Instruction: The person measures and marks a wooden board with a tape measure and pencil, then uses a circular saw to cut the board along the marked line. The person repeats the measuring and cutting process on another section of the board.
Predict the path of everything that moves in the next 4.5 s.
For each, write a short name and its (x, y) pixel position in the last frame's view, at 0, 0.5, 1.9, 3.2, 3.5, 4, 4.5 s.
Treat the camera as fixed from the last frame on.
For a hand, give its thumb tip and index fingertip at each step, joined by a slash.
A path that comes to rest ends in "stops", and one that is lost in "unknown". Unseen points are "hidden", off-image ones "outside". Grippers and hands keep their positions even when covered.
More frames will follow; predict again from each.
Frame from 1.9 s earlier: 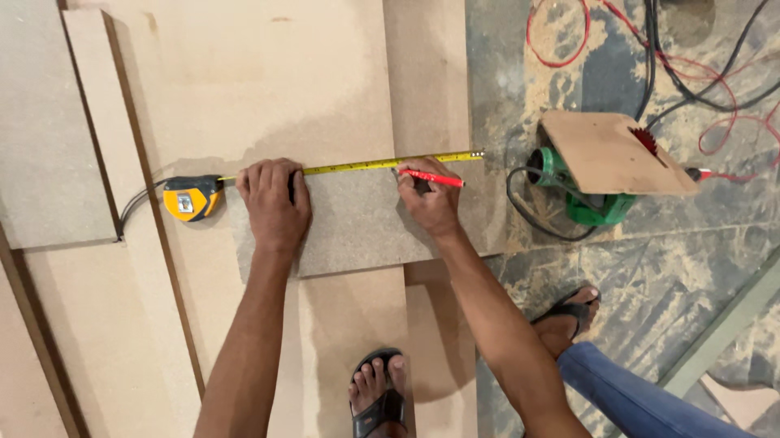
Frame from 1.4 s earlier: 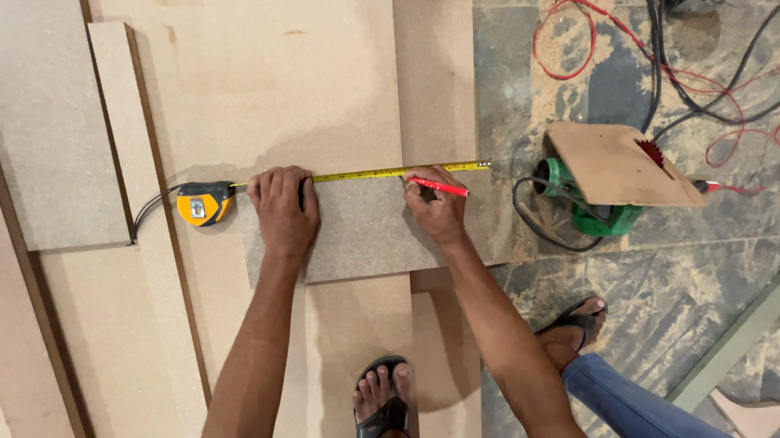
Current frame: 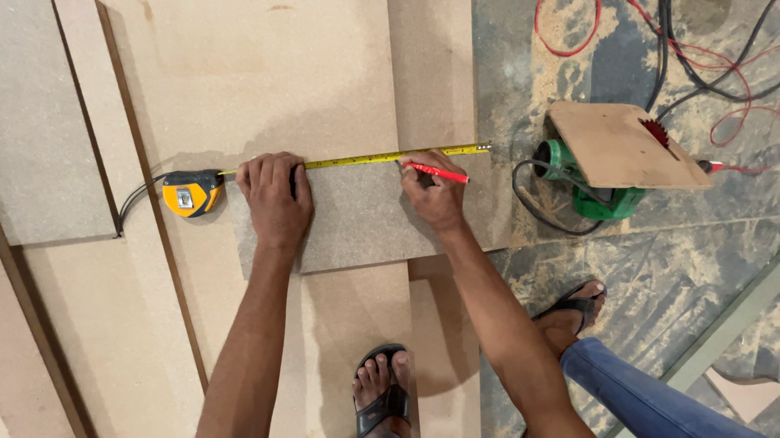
yellow and black tape measure: (191, 193) (189, 194) (173, 206) (250, 382) stops
red pencil: (438, 172) (439, 173) (429, 230) (315, 321) stops
grey rectangular particle board: (368, 212) (368, 212) (368, 212) (361, 187) (360, 159) (367, 166) (361, 159)
long narrow wooden strip: (127, 176) (127, 176) (127, 176) (127, 176) (127, 176) (141, 217) (168, 163)
left hand: (299, 169)/(298, 162) (300, 168)/(298, 162) (229, 175)/(231, 174) (268, 258)/(242, 221) (272, 232)/(244, 196) (192, 282)/(125, 273) (242, 236)/(166, 214)
right hand: (412, 168)/(408, 161) (412, 170)/(407, 163) (401, 231)/(394, 231) (384, 245)/(394, 224) (387, 214)/(395, 193) (411, 244)/(416, 227) (358, 280)/(361, 251)

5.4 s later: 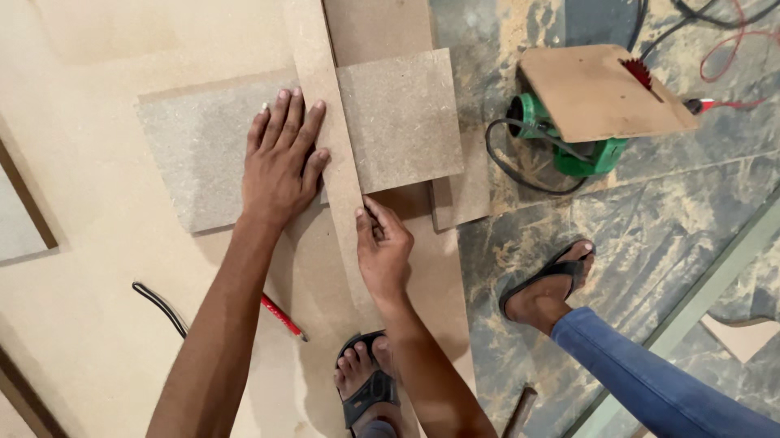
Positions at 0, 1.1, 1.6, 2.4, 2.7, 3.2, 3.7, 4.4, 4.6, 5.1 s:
long narrow wooden strip: (327, 122) (330, 136) (331, 137) (329, 120) (316, 89) (316, 81) (312, 77) (322, 95) (330, 111) (331, 143)
left hand: (325, 149)/(319, 103) (322, 151)/(314, 107) (324, 150)/(313, 102) (328, 149)/(319, 104) (340, 161)/(329, 118) (342, 166)/(329, 123) (342, 168)/(329, 125) (330, 161)/(323, 121) (326, 162)/(321, 121) (322, 169)/(313, 125)
right hand: (359, 213)/(362, 197) (358, 218)/(361, 202) (360, 216)/(362, 200) (367, 218)/(371, 204) (377, 233)/(381, 221) (376, 233)/(380, 225) (373, 229)/(377, 220) (371, 233)/(373, 226) (367, 233)/(370, 223) (360, 234)/(361, 221)

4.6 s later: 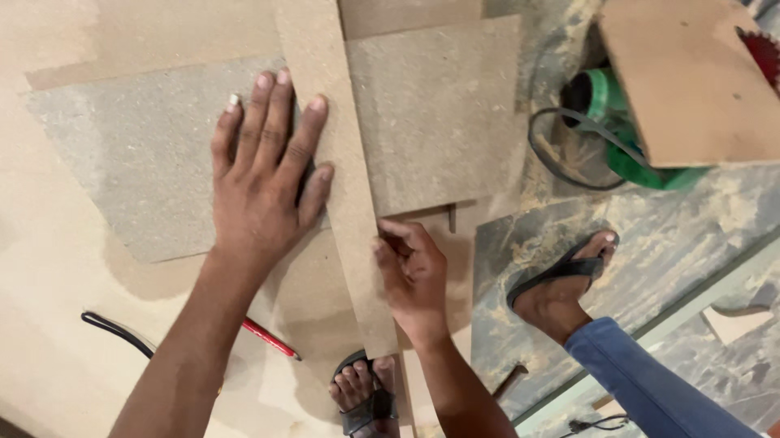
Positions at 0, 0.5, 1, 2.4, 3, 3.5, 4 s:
long narrow wooden strip: (335, 122) (325, 140) (333, 152) (381, 221) outside outside hidden
left hand: (326, 158)/(317, 97) (319, 170)/(306, 108) (343, 218)/(316, 109) (381, 305)/(371, 260) outside outside (350, 338)/(346, 283)
right hand: (376, 240)/(378, 221) (367, 244)/(368, 221) (367, 238)/(370, 217) (382, 336)/(404, 269) outside (233, 312)/(219, 366) (232, 176)/(266, 72)

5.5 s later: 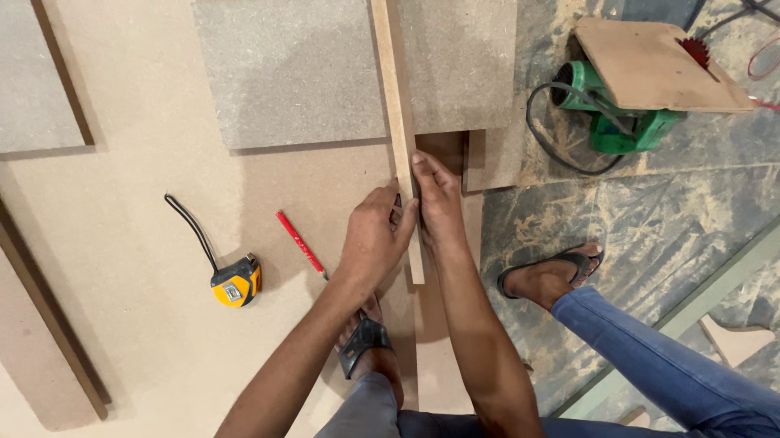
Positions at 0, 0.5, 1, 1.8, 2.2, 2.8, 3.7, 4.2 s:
long narrow wooden strip: (395, 97) (472, 8) outside (385, 30) (386, 32) (406, 51) (402, 63) (394, 61)
left hand: (412, 204)/(399, 181) (384, 81)/outside (403, 43)/outside (385, 61)/(382, 1) (390, 62)/(385, 5) (403, 73)/(396, 23) (401, 74)/(395, 31) (398, 77)/(391, 35)
right hand: (417, 156)/(403, 151) (541, 88)/(553, 62) (559, 42)/(561, 6) (409, 135)/(409, 121) (417, 141)/(416, 131) (429, 155)/(427, 153) (428, 155)/(426, 152) (429, 152)/(428, 144)

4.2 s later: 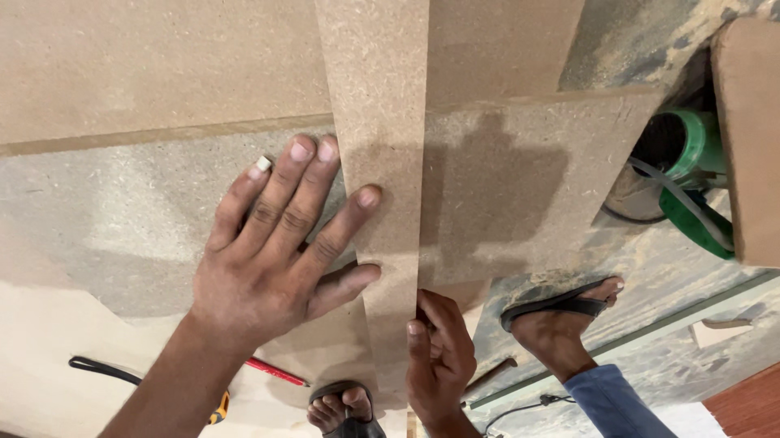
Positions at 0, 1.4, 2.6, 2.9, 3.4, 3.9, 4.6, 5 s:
long narrow wooden strip: (383, 152) (390, 151) (378, 232) (368, 262) (381, 180) (373, 131) (367, 163) (354, 187)
left hand: (381, 275)/(374, 193) (382, 270)/(377, 178) (368, 276)/(366, 217) (371, 324)/(369, 273) (340, 306)/(346, 263) (317, 244)/(341, 191) (331, 243)/(376, 170) (379, 312)/(378, 215)
right hand: (417, 325)/(421, 293) (411, 315)/(417, 286) (395, 303)/(398, 284) (396, 322)/(399, 303) (400, 331)/(401, 307) (404, 297)/(403, 270) (398, 300)/(397, 273) (521, 290)/(509, 267)

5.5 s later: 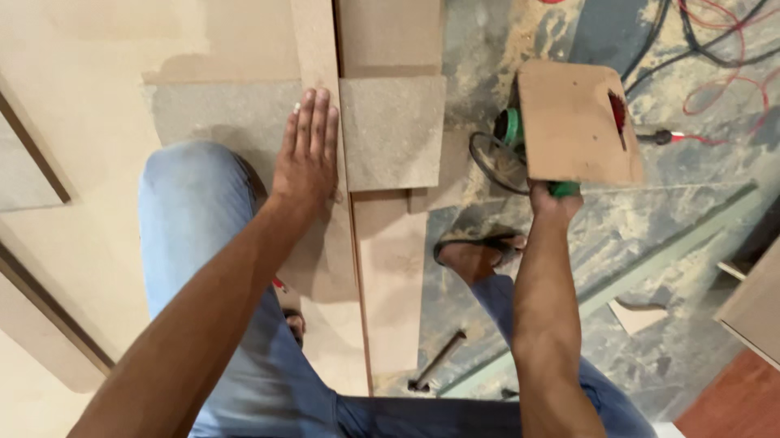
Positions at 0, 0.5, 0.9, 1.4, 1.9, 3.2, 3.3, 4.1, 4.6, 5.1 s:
long narrow wooden strip: (321, 97) (311, 112) (314, 116) (321, 117) (321, 113) (320, 117) (319, 115) (314, 107) (312, 98) (313, 95)
green circular saw with wooden base plate: (569, 128) (670, 235) (462, 285) (429, 258) (428, 256) (425, 233) (424, 226) (416, 171) (414, 137) (417, 65)
right hand: (583, 174)/(576, 158) (699, 283)/(693, 267) (476, 298)/(478, 282) (425, 283)/(436, 275) (414, 287)/(426, 280) (410, 258)/(418, 256) (410, 252)/(418, 249) (403, 195)/(411, 193) (401, 161)/(408, 163) (403, 72)/(408, 73)

